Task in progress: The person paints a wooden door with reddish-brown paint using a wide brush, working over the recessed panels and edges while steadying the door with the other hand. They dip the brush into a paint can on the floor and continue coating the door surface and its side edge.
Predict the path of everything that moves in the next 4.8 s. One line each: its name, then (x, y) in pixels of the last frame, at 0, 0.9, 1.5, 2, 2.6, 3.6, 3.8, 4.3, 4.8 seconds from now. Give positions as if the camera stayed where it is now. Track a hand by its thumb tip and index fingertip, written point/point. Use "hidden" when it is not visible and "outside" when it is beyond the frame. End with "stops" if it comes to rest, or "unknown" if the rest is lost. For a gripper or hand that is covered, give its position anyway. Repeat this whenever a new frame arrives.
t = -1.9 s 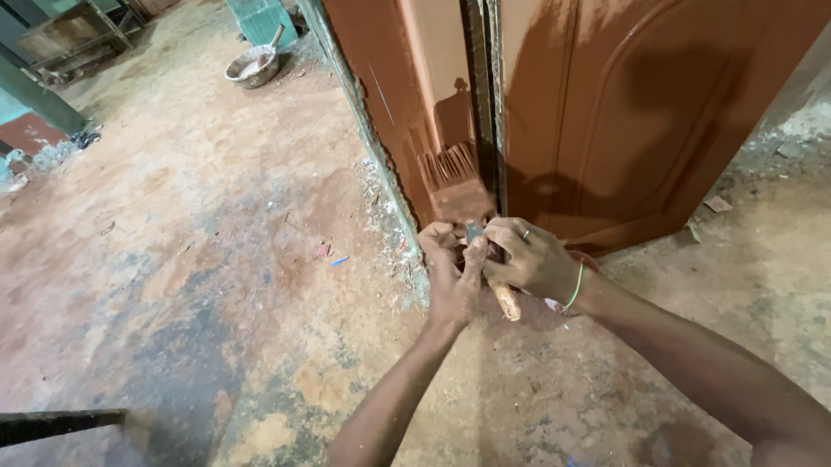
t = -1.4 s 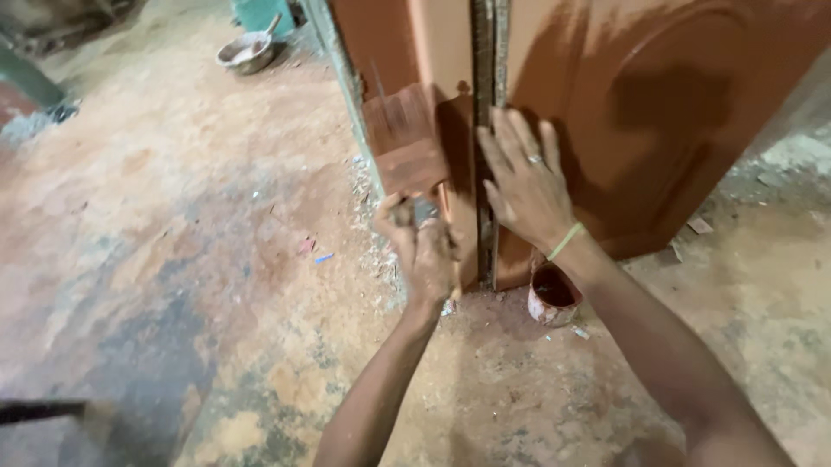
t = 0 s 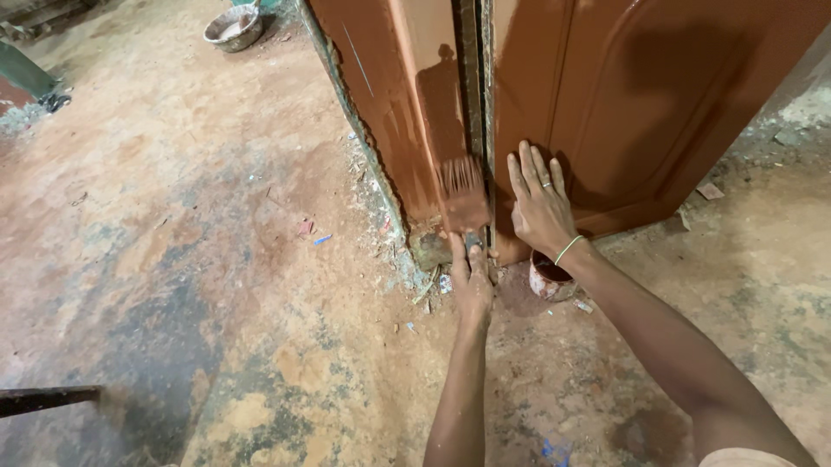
wide paint brush: (466, 213) (450, 203) (463, 245) (457, 222) (459, 229) (457, 230) (463, 212) (467, 275) (463, 222)
left hand: (474, 248)/(457, 230) (467, 247)/(451, 226) (476, 269)/(475, 258) (468, 259)/(450, 241) (471, 260)/(460, 245) (474, 264)/(456, 247) (477, 256)/(454, 234) (474, 281)/(478, 280) (474, 261)/(449, 239)
right hand: (521, 206)/(514, 155) (520, 213)/(512, 162) (514, 221)/(505, 172) (511, 223)/(496, 174) (518, 227)/(504, 177) (521, 230)/(506, 183) (523, 229)/(509, 183) (527, 232)/(510, 187) (532, 235)/(514, 189)

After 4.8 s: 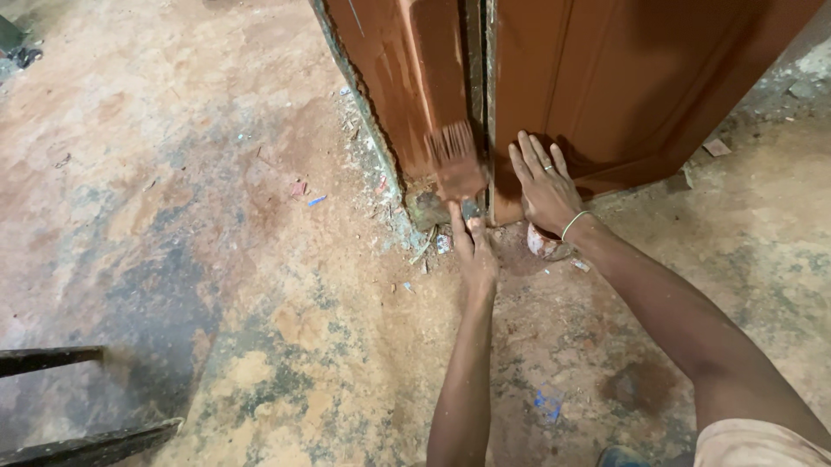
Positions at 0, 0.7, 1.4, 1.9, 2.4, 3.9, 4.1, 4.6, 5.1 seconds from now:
wide paint brush: (461, 179) (454, 184) (473, 240) (466, 174) (468, 239) (472, 170) (483, 245) (472, 168) (476, 236)
left hand: (471, 220)/(446, 197) (476, 228)/(452, 205) (484, 247)/(477, 239) (492, 222)/(466, 197) (480, 250)/(458, 235) (497, 218)/(472, 195) (492, 256)/(471, 236) (494, 223)/(469, 199) (487, 239)/(479, 231)
right hand: (532, 193)/(515, 144) (529, 195)/(514, 146) (534, 191)/(516, 145) (536, 194)/(521, 144) (539, 193)/(522, 144) (549, 185)/(537, 138) (554, 186)/(538, 136) (552, 187)/(541, 140) (552, 195)/(540, 148)

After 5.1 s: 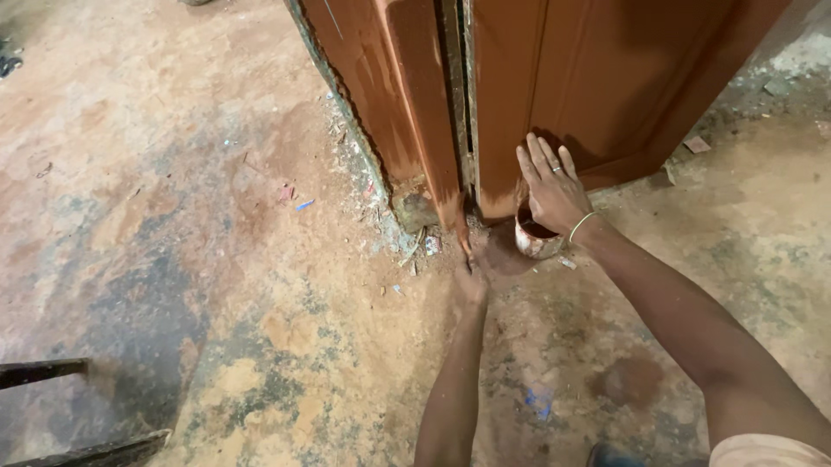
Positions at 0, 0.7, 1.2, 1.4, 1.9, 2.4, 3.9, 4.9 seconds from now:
wide paint brush: (464, 237) (460, 188) (458, 259) (460, 241) (458, 206) (462, 237) (457, 218) (452, 247)
left hand: (474, 240)/(467, 232) (486, 236)/(458, 212) (479, 260)/(458, 238) (475, 257)/(453, 236) (476, 243)/(456, 221) (467, 243)/(462, 225) (475, 250)/(455, 233) (475, 252)/(458, 243)

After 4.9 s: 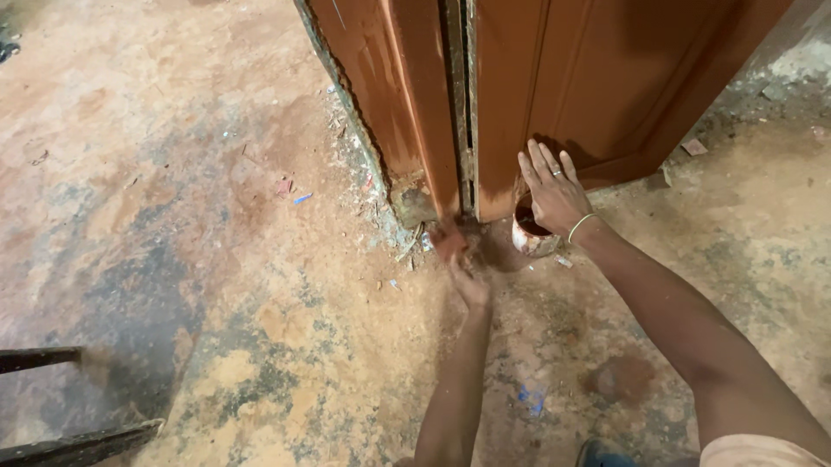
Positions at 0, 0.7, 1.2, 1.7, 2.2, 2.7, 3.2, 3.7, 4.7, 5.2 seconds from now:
wide paint brush: (451, 244) (462, 199) (455, 246) (460, 229) (453, 235) (458, 238) (461, 233) (475, 202) (533, 192) (570, 222)
left hand: (473, 249)/(457, 240) (481, 242)/(464, 219) (474, 260)/(456, 249) (478, 263)/(454, 239) (473, 263)/(454, 239) (476, 272)/(452, 240) (481, 267)/(461, 240) (487, 244)/(467, 220) (571, 240)/(541, 214) (521, 229)/(502, 223)
right hand: (542, 198)/(524, 153) (542, 202)/(524, 157) (542, 201)/(524, 157) (544, 202)/(523, 157) (544, 202)/(526, 158) (548, 203)/(527, 160) (547, 204)/(526, 161) (546, 204)/(530, 160) (526, 218)/(535, 209) (606, 237)/(600, 209)

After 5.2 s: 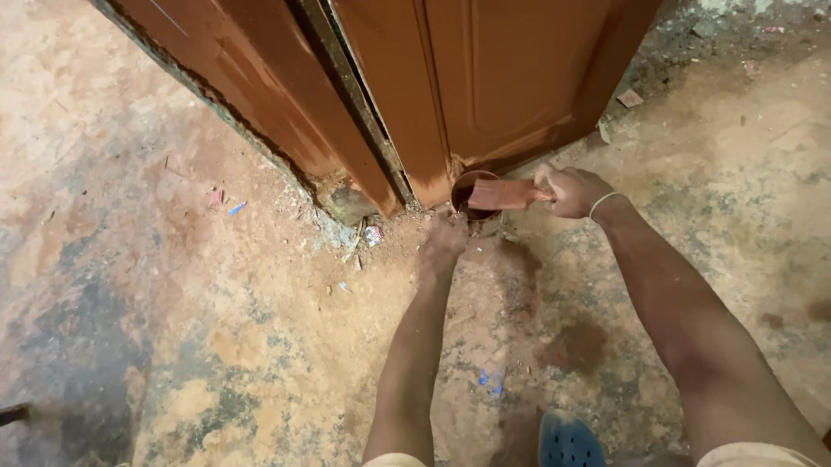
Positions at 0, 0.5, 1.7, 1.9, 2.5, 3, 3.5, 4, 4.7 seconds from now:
wide paint brush: (512, 195) (446, 227) (349, 254) (359, 228) (471, 222) (446, 196) (445, 197) (448, 227) (452, 202)
small open paint can: (476, 202) (426, 237) (352, 259) (332, 263) (318, 266) stops
left hand: (463, 210)/(444, 205) (417, 235)/(403, 218) (327, 251)/(330, 234) (310, 256)/(311, 245) (400, 226)/(393, 209) (422, 191)/(399, 152) (416, 200)/(400, 157) (411, 204)/(398, 164) (410, 196)/(399, 153)
right hand: (548, 206)/(539, 177) (457, 222)/(461, 219) (372, 245)/(357, 255) (388, 226)/(390, 226) (484, 245)/(488, 238) (461, 226)/(459, 231) (454, 215)/(456, 210) (448, 227)/(460, 245) (457, 231)/(472, 204)

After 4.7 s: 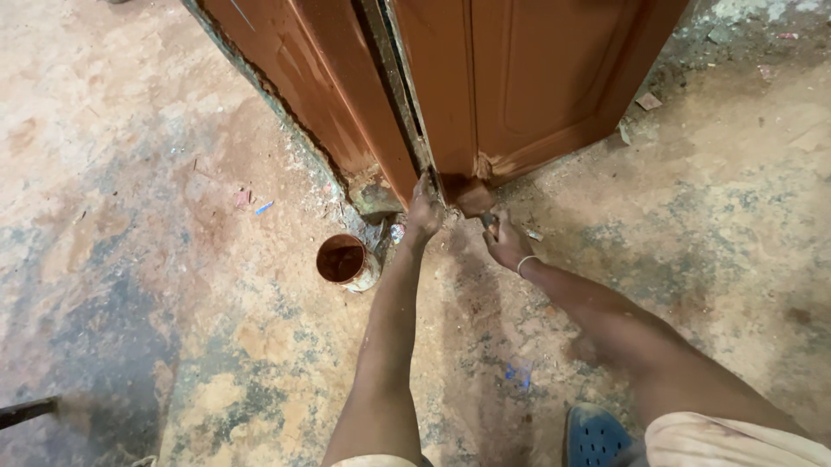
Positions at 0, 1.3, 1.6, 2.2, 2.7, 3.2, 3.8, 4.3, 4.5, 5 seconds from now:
wide paint brush: (475, 201) (470, 211) (470, 180) (474, 210) (484, 187) (487, 176) (460, 237) (568, 178) (527, 188) (512, 191)
right hand: (481, 230)/(495, 204) (466, 229)/(471, 224) (478, 210)/(481, 181) (481, 228)/(491, 226) (485, 202)/(490, 191) (488, 196)/(493, 180) (469, 243)/(474, 244) (547, 178)/(552, 189) (515, 185)/(513, 192) (507, 193)/(516, 194)

